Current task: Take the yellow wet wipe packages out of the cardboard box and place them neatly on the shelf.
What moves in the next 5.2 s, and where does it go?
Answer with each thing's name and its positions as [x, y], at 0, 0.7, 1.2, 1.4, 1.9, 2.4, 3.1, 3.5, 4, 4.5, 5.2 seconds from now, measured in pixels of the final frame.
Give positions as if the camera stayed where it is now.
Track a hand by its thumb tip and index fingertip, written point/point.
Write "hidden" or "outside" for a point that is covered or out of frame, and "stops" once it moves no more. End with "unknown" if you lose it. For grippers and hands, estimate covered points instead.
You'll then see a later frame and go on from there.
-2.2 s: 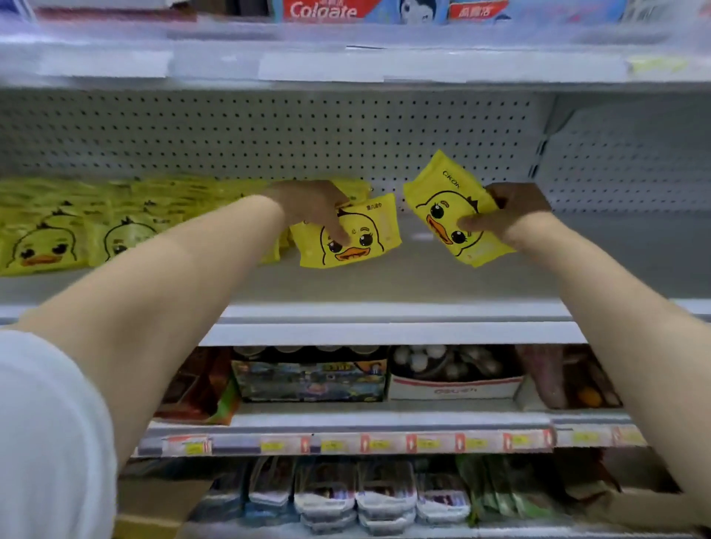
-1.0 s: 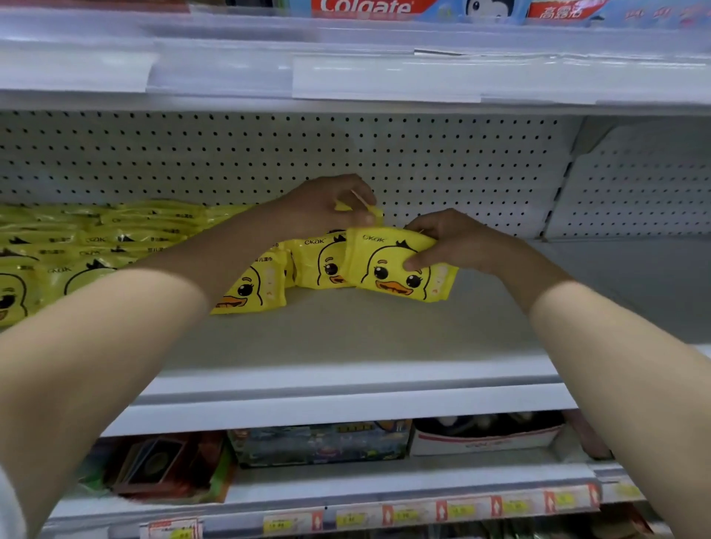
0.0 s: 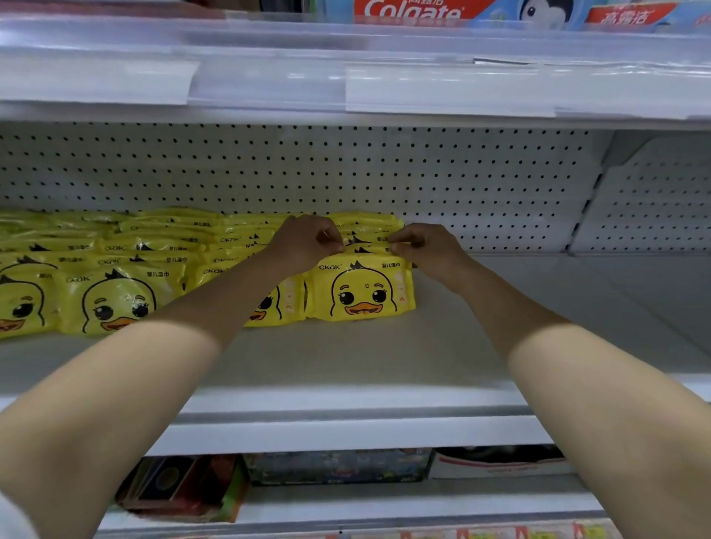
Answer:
left hand: [342, 247]/[339, 246] [344, 249]/[341, 245] [352, 253]/[350, 250] [350, 238]/[344, 237] [349, 243]/[337, 236] [352, 312]/[340, 271] outside outside outside outside outside
right hand: [391, 248]/[388, 242] [394, 255]/[400, 249] [396, 257]/[399, 255] [396, 239]/[402, 243] [403, 251]/[408, 233] [426, 310]/[418, 258] outside outside outside outside outside

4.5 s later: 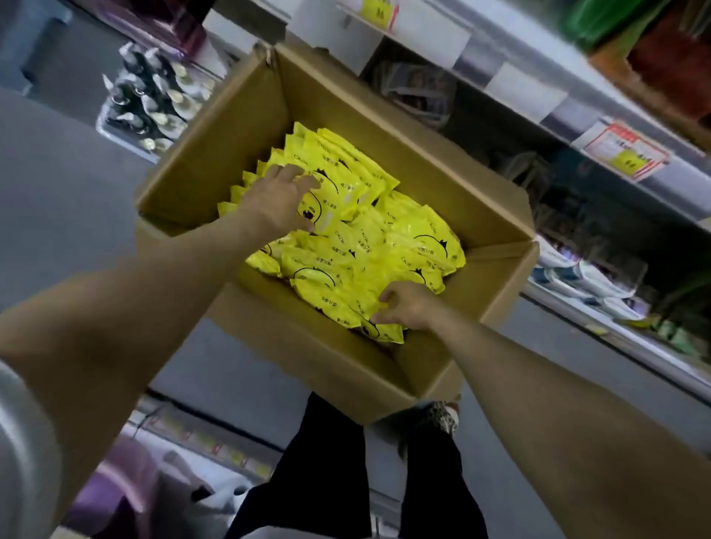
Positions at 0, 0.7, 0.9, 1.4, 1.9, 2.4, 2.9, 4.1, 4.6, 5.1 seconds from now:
yellow duck wet wipe pack: [308, 200] [300, 202] [300, 208] [314, 218] [399, 187] outside hidden hidden hidden hidden
yellow duck wet wipe pack: [378, 317] [361, 311] [371, 319] [372, 301] [463, 294] outside hidden hidden hidden outside
left hand: [311, 227]/[315, 181] [309, 218]/[312, 176] [307, 214]/[312, 174] [314, 210]/[301, 191] [421, 166]/[385, 166] outside unknown
right hand: [369, 322]/[381, 303] [347, 327]/[374, 306] [359, 315]/[379, 320] [376, 287]/[384, 282] [494, 266]/[448, 272] outside unknown

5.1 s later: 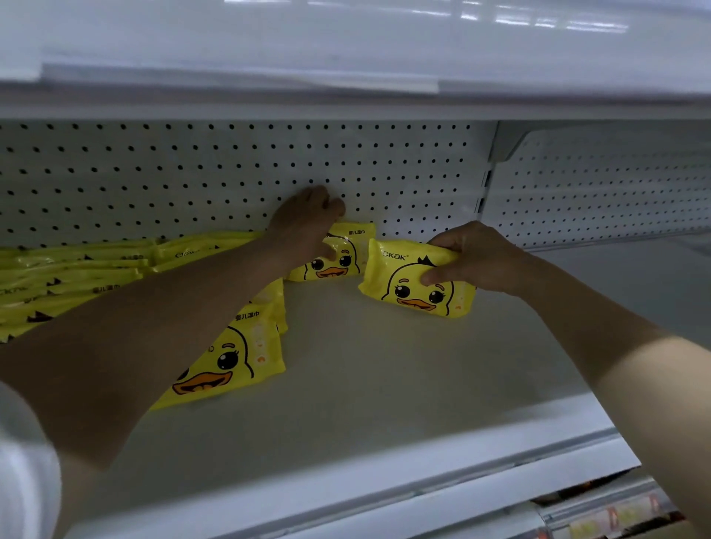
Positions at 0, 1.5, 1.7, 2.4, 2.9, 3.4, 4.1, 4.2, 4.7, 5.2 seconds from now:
yellow duck wet wipe pack: [419, 279] [335, 256] [336, 241] stops
left hand: [334, 257]/[335, 212] [295, 297]/[283, 241] [254, 367]/[241, 294] unknown
right hand: [424, 283]/[417, 262] [343, 287]/[342, 238] [330, 343]/[316, 281] unknown

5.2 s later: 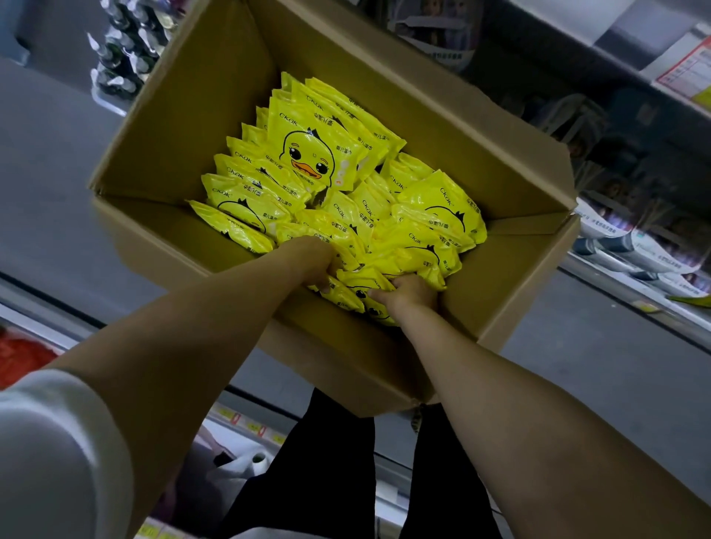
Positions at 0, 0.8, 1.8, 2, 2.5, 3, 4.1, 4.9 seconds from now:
yellow duck wet wipe pack: [337, 291] [334, 276] hidden hidden hidden hidden hidden hidden
yellow duck wet wipe pack: [372, 295] [477, 274] hidden hidden hidden hidden hidden hidden
left hand: [325, 291]/[330, 272] [339, 249]/[338, 247] unknown
right hand: [367, 288]/[387, 293] [451, 276]/[459, 247] unknown

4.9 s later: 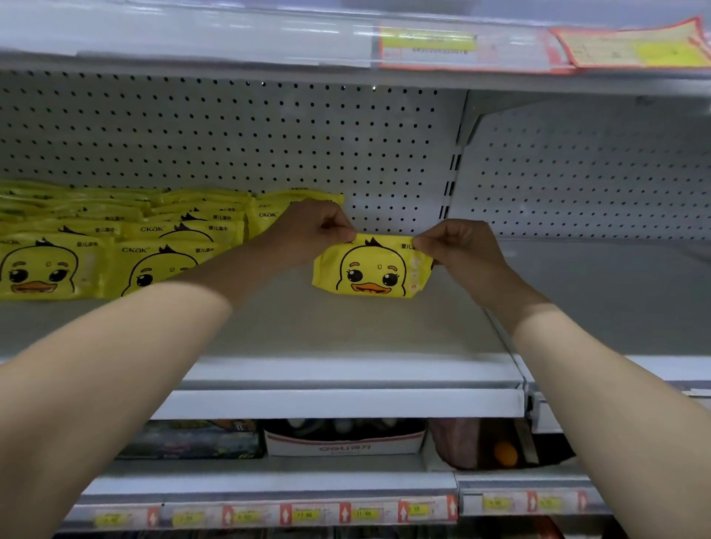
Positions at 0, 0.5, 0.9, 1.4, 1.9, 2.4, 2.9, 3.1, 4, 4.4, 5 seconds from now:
yellow duck wet wipe pack: [372, 267] [318, 253] [310, 243] [302, 246] [298, 247] [290, 245] [280, 244] stops
left hand: [350, 233]/[348, 233] [333, 260]/[323, 245] [320, 245]/[318, 234] [313, 250]/[308, 240] [283, 265]/[285, 227] [275, 259]/[269, 213] [263, 260]/[253, 203] [225, 271]/[212, 211] outside outside outside
right hand: [415, 244]/[417, 244] [362, 242]/[369, 228] [369, 235]/[369, 242] [340, 251]/[352, 221] [309, 250]/[327, 199] [302, 250]/[322, 200] [294, 255]/[316, 207] [265, 261]/[286, 207] outside outside outside

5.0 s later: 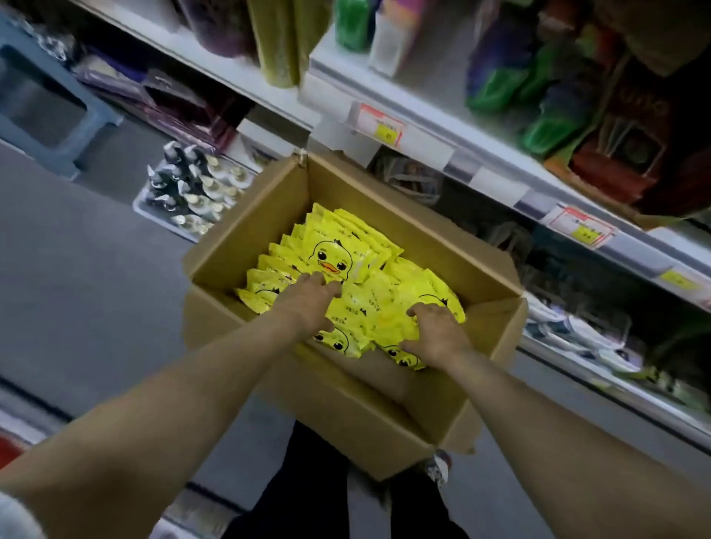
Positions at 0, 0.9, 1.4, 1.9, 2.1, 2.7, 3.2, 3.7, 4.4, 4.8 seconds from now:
yellow duck wet wipe pack: [333, 322] [341, 326] [343, 319] [605, 403] outside outside outside outside outside outside
yellow duck wet wipe pack: [400, 322] [397, 337] [416, 314] [638, 350] outside outside hidden outside outside outside
left hand: [332, 327]/[338, 292] [330, 331]/[333, 323] [352, 290]/[353, 288] [656, 443]/[571, 349] outside outside outside outside unknown
right hand: [400, 344]/[412, 311] [395, 346]/[409, 335] [424, 304]/[440, 293] [705, 333]/[669, 322] outside outside unknown

